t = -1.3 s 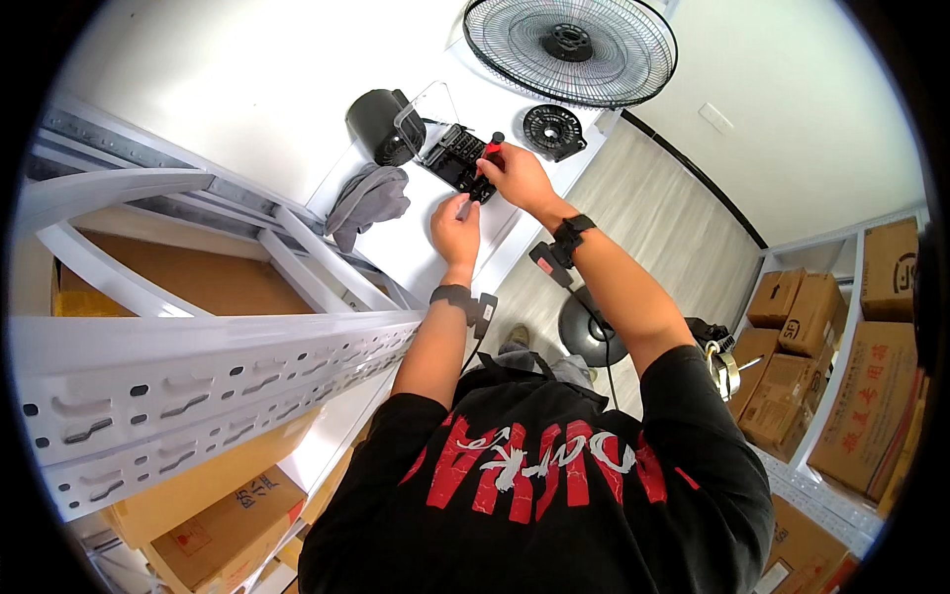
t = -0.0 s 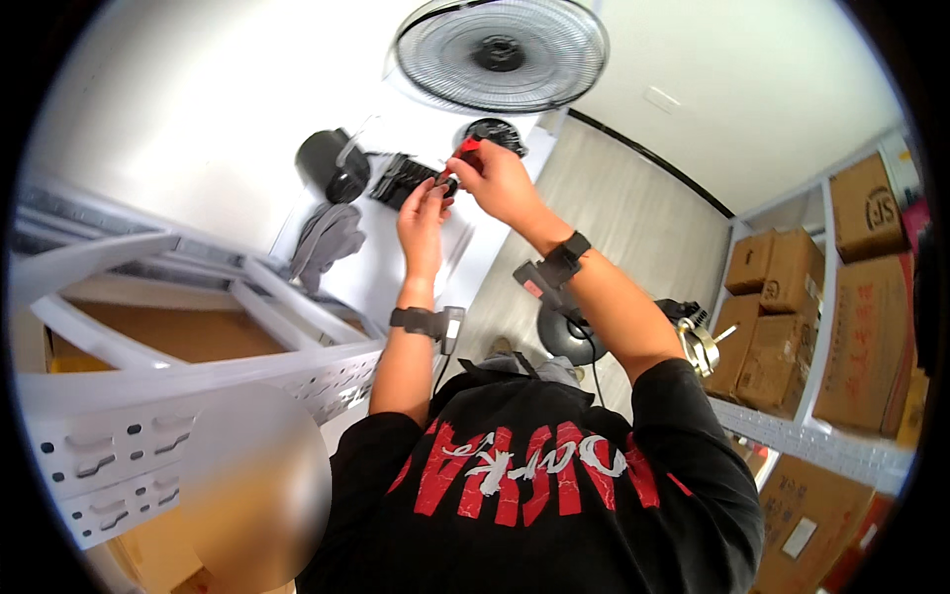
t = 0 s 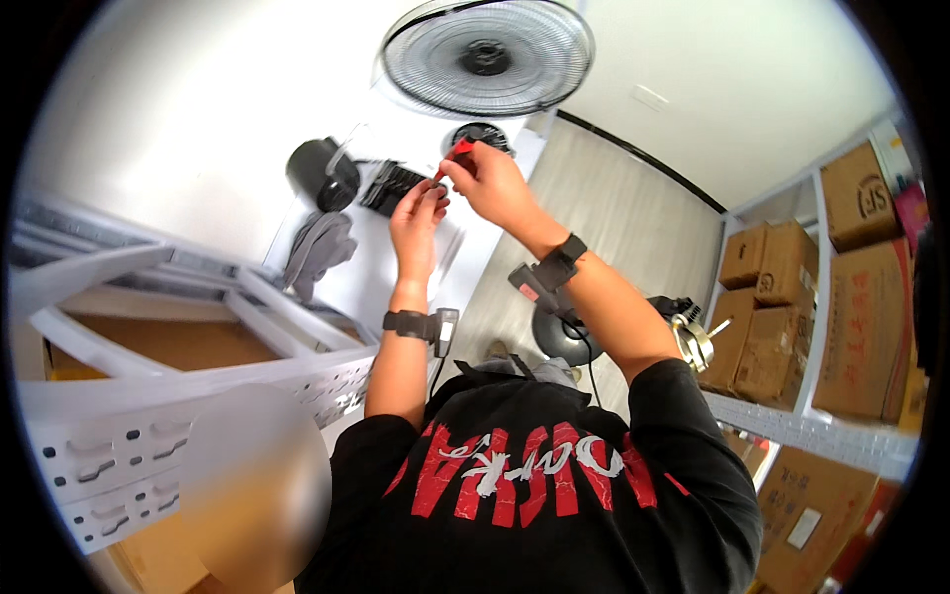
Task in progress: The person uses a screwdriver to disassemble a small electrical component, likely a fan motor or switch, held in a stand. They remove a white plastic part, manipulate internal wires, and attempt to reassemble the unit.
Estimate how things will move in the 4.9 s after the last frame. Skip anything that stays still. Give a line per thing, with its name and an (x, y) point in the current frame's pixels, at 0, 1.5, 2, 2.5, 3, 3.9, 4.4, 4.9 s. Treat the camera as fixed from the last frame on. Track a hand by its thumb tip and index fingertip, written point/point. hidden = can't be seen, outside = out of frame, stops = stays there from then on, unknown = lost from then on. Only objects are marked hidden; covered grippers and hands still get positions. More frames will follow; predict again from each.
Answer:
red and black screwdriver: (459, 153) (664, 450) (668, 448) (667, 448) (669, 445) (667, 429) (655, 412) (643, 423)
small metal screw: hidden (644, 386) (657, 398) (660, 398) (655, 398) (666, 378) (660, 367) (647, 382)
left hand: (431, 192)/(431, 182) (637, 381)/(644, 374) (648, 392)/(656, 385) (655, 394)/(661, 388) (649, 395)/(655, 390) (625, 328)/(630, 294) (629, 344)/(640, 317) (627, 340)/(635, 325)
right hand: (444, 166)/(458, 166) (662, 471)/(673, 453) (666, 470)/(678, 449) (667, 469)/(676, 447) (667, 463)/(678, 446) (661, 444)/(670, 430) (648, 431)/(659, 417) (639, 442)/(649, 426)

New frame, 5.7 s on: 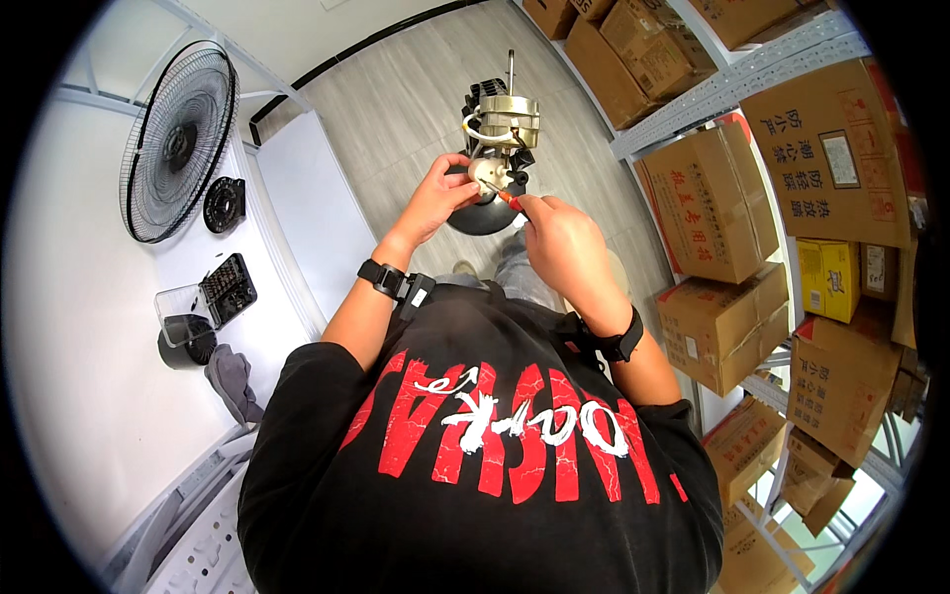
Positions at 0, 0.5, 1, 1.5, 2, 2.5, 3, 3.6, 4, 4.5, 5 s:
red and black screwdriver: (514, 203) (508, 199) (503, 195) stops
right hand: (535, 219)/(530, 210) (528, 216)/(527, 209) (521, 202)/(518, 191) (528, 206)/(522, 190) (522, 204)/(522, 194) (521, 202)/(519, 193) (519, 204)/(519, 191) (525, 206)/(520, 194) (514, 203)/(517, 193) (522, 207)/(517, 192) (525, 208)/(521, 193)

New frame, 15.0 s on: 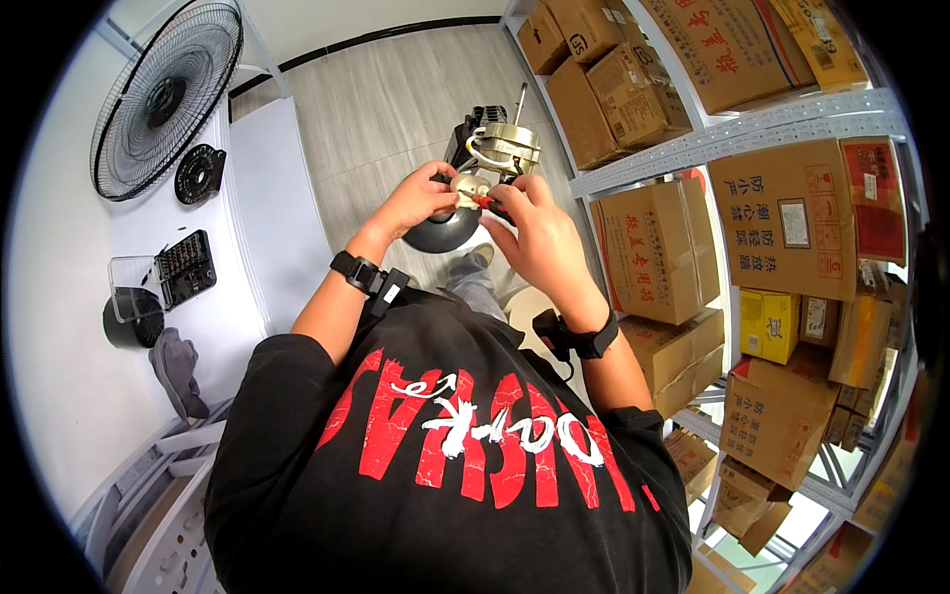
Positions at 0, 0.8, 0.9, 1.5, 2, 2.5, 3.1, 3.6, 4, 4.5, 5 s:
right hand: (498, 219)/(501, 201) (511, 223)/(507, 213) (513, 223)/(510, 213) (517, 211)/(518, 200) (519, 214)/(516, 195) (524, 217)/(515, 198) (525, 218)/(518, 199) (520, 210)/(518, 195) (523, 221)/(505, 202) (508, 223)/(502, 207) (510, 222)/(513, 207)

